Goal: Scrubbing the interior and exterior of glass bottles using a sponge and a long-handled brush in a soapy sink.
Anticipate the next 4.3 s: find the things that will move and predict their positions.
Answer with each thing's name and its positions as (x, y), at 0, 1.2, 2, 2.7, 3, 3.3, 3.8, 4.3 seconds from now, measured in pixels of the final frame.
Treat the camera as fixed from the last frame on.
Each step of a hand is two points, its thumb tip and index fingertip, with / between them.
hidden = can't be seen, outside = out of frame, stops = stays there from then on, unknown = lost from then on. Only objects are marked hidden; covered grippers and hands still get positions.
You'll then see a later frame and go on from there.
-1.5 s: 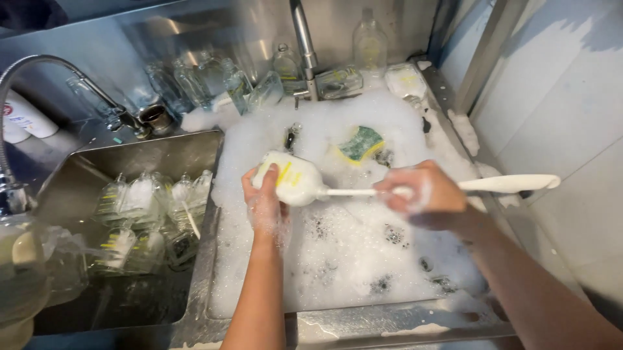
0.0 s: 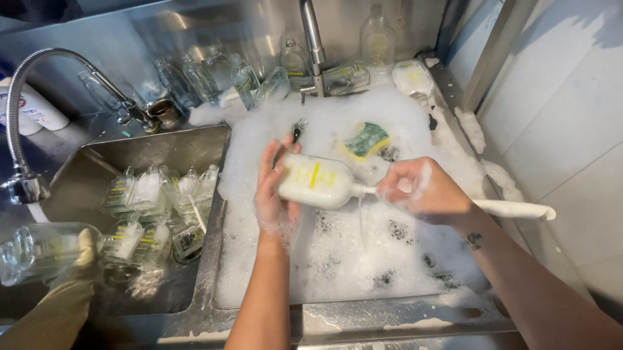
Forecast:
clear glass bottle with yellow print: (316, 182) (316, 191) (306, 182) (315, 190) (271, 198) (243, 195) (327, 196) (334, 181)
long-handled white brush: (423, 197) (435, 182) (442, 188) (417, 211) (419, 205) (433, 212) (457, 214) (457, 214)
small green sticker: hidden (324, 197) (316, 185) (330, 195) (284, 202) (255, 196) (341, 219) (354, 201)
left hand: (285, 164)/(278, 138) (289, 165)/(295, 177) (274, 163)/(281, 175) (296, 159)/(296, 171) (255, 169)/(249, 180) (232, 162)/(216, 177) (341, 197)/(321, 170) (327, 159)/(333, 161)
right hand: (381, 196)/(381, 198) (402, 200)/(397, 197) (398, 187)/(388, 162) (376, 203)/(375, 209) (390, 212)/(388, 217) (396, 214)/(399, 222) (369, 227)/(364, 186) (353, 218)/(354, 180)

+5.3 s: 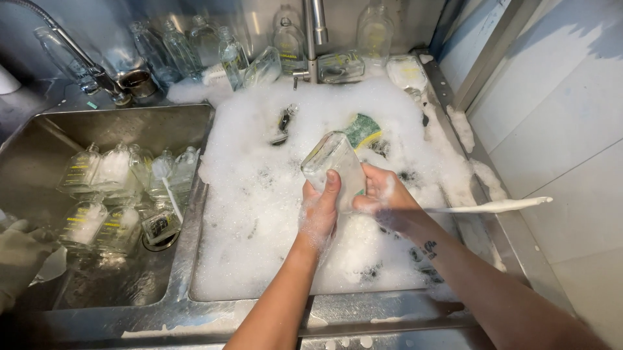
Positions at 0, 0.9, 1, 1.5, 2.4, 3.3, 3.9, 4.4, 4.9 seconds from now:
clear glass bottle with yellow print: (335, 172) (337, 172) (338, 172) (338, 176) (334, 182) (320, 175) (297, 169) stops
yellow and green sponge: (361, 131) (361, 131) (361, 131) (361, 131) (361, 131) (361, 131) (361, 131) (361, 131) (349, 143)
small green sticker: hidden hidden hidden hidden hidden (354, 193) (442, 155) hidden hidden
left hand: (344, 148)/(326, 157) (357, 143)/(335, 139) (351, 141)/(332, 137) (311, 137)/(314, 140) (314, 143)/(331, 139) (278, 154)/(333, 145) (253, 154)/(302, 141) (250, 156)/(295, 143) (260, 143)/(282, 142)
right hand: (348, 208)/(339, 186) (353, 207)/(342, 187) (360, 206)/(347, 189) (358, 208)/(338, 185) (349, 199)/(343, 196) (363, 197)/(364, 197) (449, 150)/(451, 156) (453, 140)/(444, 132) (365, 158)/(349, 132)

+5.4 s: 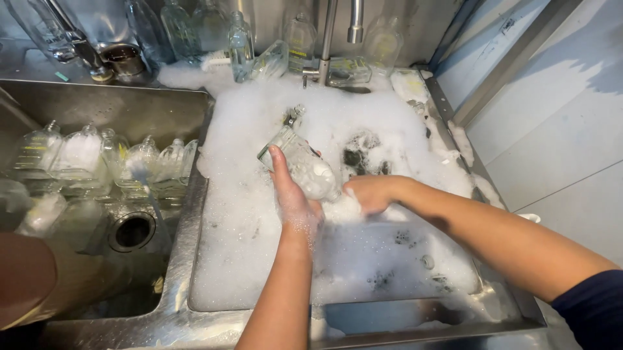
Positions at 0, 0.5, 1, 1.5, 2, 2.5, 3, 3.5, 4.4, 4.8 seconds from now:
clear glass bottle with yellow print: (302, 167) (335, 182) (333, 166) (350, 176) (360, 181) (343, 170) (335, 191) (337, 167) (359, 171) (352, 180)
yellow and green sponge: (350, 199) (336, 147) (338, 133) (349, 141) (358, 153) (351, 153) (333, 161) (352, 197) (356, 135) (359, 144)
left hand: (268, 149)/(276, 155) (308, 136)/(310, 143) (380, 146)/(333, 145) (366, 201)/(349, 158) (368, 205)/(355, 164) (370, 193)/(343, 146) (288, 169)/(340, 158) (323, 151)/(351, 153) (332, 129)/(349, 147) (343, 143)/(353, 162)
right hand: (357, 218)/(356, 213) (333, 151)/(340, 121) (326, 130)/(331, 137) (345, 140)/(347, 137) (371, 153)/(360, 149) (362, 164)/(349, 151) (331, 174)/(317, 162) (347, 222)/(344, 187) (349, 149)/(348, 132) (353, 150)/(346, 148)

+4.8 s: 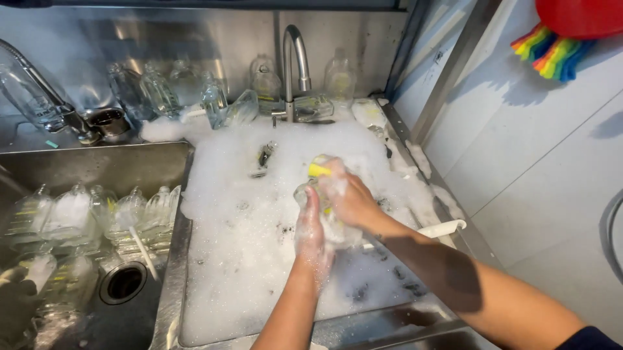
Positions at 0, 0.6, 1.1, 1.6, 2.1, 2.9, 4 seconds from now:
clear glass bottle with yellow print: (321, 207) (322, 197) (374, 240) (319, 225) (326, 225) (300, 217) (312, 224)
yellow and green sponge: (324, 175) (329, 170) (351, 179) (324, 201) (331, 207) (315, 206) (328, 188)
left hand: (307, 177)/(322, 191) (348, 208)/(314, 176) (373, 246)/(372, 209) (347, 227)/(334, 194) (341, 232)/(319, 198) (297, 194)/(299, 194) (303, 185)/(286, 192)
right hand: (318, 181)/(314, 179) (329, 164)/(330, 173) (354, 197)/(349, 186) (326, 228)/(309, 199) (342, 221)/(325, 204) (327, 212)/(309, 188) (325, 191)/(316, 192)

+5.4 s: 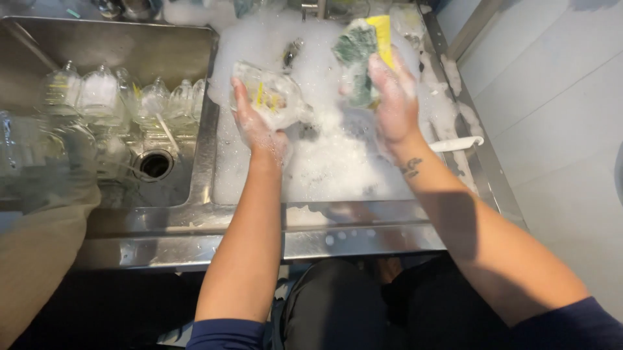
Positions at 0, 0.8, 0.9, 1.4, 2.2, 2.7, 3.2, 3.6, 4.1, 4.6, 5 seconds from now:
clear glass bottle with yellow print: (271, 96) (297, 121) (296, 121) (294, 110) (324, 98) (315, 105) (324, 103) (333, 101) (321, 109) (314, 116) (314, 111)
yellow and green sponge: (365, 56) (304, 112) (316, 95) (338, 121) (348, 124) (354, 140) (357, 118) (365, 119) (351, 118) (346, 120) (345, 114)
left hand: (233, 81)/(238, 96) (261, 90)/(284, 80) (255, 90)/(278, 84) (271, 84)/(280, 77) (323, 106)/(296, 56) (313, 94)/(288, 57) (312, 83)/(298, 70) (335, 107)/(306, 61) (308, 84)/(297, 75) (291, 84)/(305, 83) (292, 70)/(304, 81)
right hand: (372, 58)/(360, 49) (309, 145)/(290, 105) (322, 108)/(306, 90) (324, 155)/(341, 114) (329, 133)/(339, 127) (330, 143)/(328, 129) (356, 129)/(360, 127) (356, 133)/(354, 117) (338, 149)/(325, 81) (330, 135)/(315, 102) (333, 133)/(317, 124)

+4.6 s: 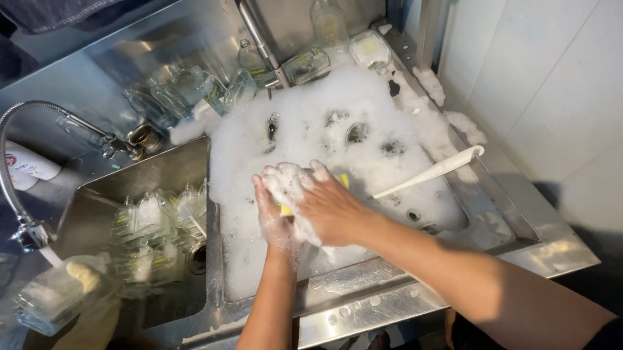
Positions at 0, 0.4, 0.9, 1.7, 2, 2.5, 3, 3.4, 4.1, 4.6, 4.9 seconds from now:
clear glass bottle with yellow print: (288, 194) (281, 194) (284, 190) (318, 196) (296, 202) (307, 193) (288, 187) (307, 200) (294, 187) (289, 176) (277, 188)
yellow and green sponge: (310, 194) (313, 184) (323, 184) (336, 174) (325, 186) (328, 169) (307, 185) (312, 175) (315, 189) (332, 171) (332, 180)
left hand: (251, 181)/(274, 165) (240, 175)/(268, 167) (254, 172)/(276, 164) (335, 182)/(313, 164) (328, 190)/(306, 169) (336, 196)/(311, 180) (258, 180)/(258, 181) (276, 169)/(311, 159) (268, 176)/(268, 178) (278, 165)/(256, 182) (287, 174)/(254, 177)
right hand: (295, 217)/(276, 189) (302, 210)/(292, 202) (328, 211)/(294, 172) (325, 177)/(304, 143) (284, 227)/(270, 184) (308, 179)/(306, 147) (291, 199)/(287, 155) (294, 181)/(295, 138) (295, 196)/(307, 153) (318, 192)/(333, 129) (335, 198)/(309, 154)

